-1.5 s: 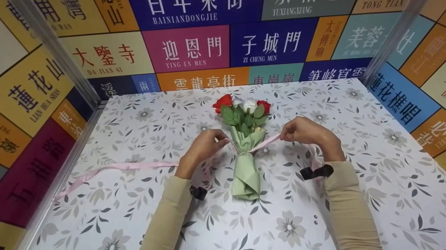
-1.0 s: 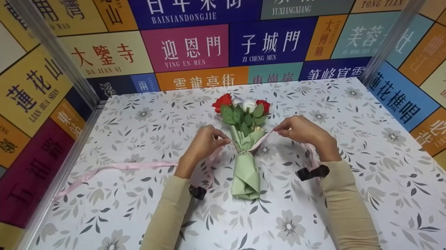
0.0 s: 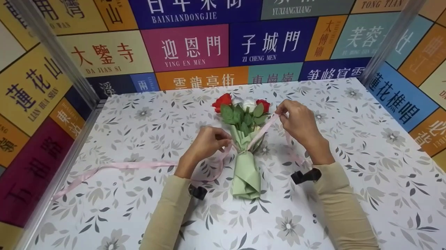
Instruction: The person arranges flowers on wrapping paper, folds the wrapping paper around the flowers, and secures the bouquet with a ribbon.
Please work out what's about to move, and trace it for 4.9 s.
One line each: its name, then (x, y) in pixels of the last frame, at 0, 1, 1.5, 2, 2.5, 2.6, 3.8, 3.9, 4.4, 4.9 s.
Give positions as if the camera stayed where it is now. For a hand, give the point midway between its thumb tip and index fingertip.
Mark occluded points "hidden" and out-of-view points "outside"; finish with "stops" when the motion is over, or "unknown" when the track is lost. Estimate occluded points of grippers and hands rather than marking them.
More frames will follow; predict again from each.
pink ribbon: (241, 151) (241, 149) (237, 148) (236, 145) (235, 142) (235, 142) (237, 146) (237, 146) (242, 140) (243, 145)
left hand: (235, 139) (232, 142) (232, 143) (235, 140) (234, 136) (233, 135) (218, 146) (225, 144) (255, 138) (248, 152)
right hand: (282, 110) (254, 112) (241, 113) (240, 134) (240, 134) (241, 133) (252, 128) stops

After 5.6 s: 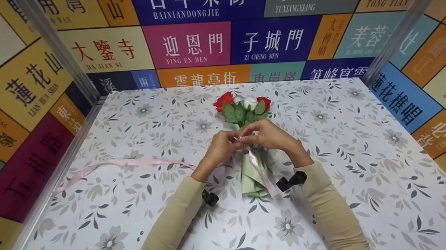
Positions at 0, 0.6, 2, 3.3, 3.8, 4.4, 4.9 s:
left hand: (251, 139) (245, 140) (237, 138) (247, 141) stops
right hand: (245, 135) (265, 153) (300, 150) (284, 138) (252, 137) (252, 145) (254, 143)

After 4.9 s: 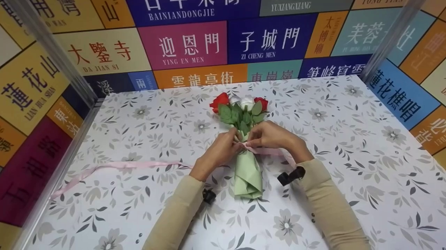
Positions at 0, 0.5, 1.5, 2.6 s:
left hand: (246, 140) (245, 145) (243, 148) (235, 154)
right hand: (252, 143) (261, 139) (273, 139) (272, 145)

